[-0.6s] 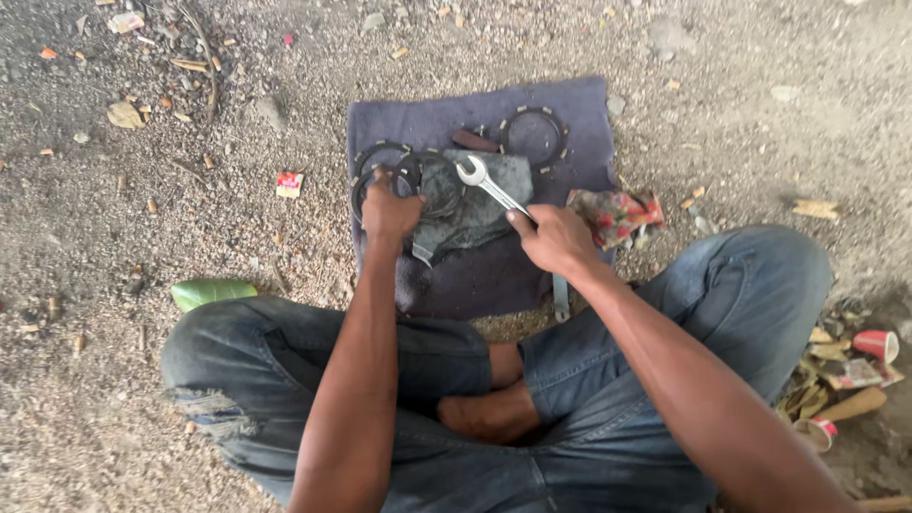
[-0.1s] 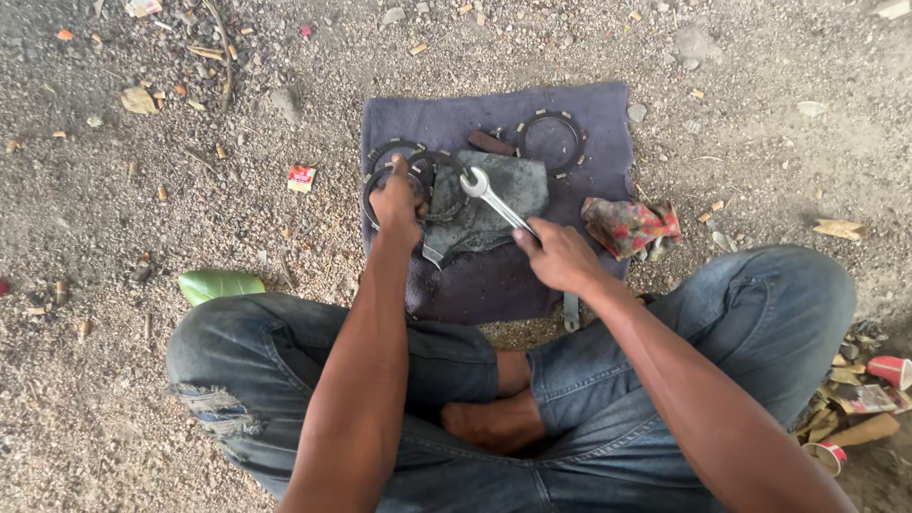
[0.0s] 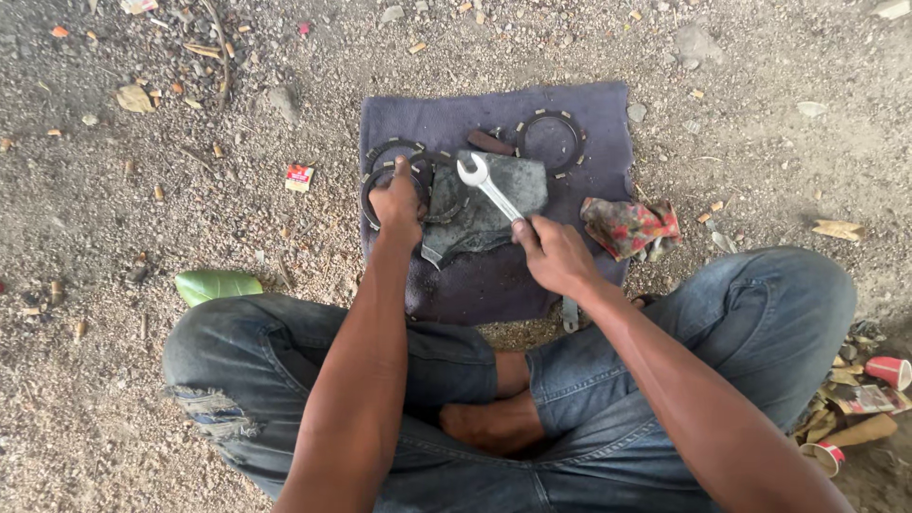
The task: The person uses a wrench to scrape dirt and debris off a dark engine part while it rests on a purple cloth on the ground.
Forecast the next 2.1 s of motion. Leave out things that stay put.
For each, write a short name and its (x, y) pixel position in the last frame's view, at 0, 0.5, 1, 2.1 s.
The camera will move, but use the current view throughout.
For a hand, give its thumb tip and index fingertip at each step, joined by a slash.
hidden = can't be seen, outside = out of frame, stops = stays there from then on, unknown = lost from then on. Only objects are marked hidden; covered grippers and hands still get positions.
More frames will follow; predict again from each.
left hand: (401, 157)/(413, 172) (405, 161)/(400, 179) (403, 159)/(391, 179) (404, 163)/(393, 185)

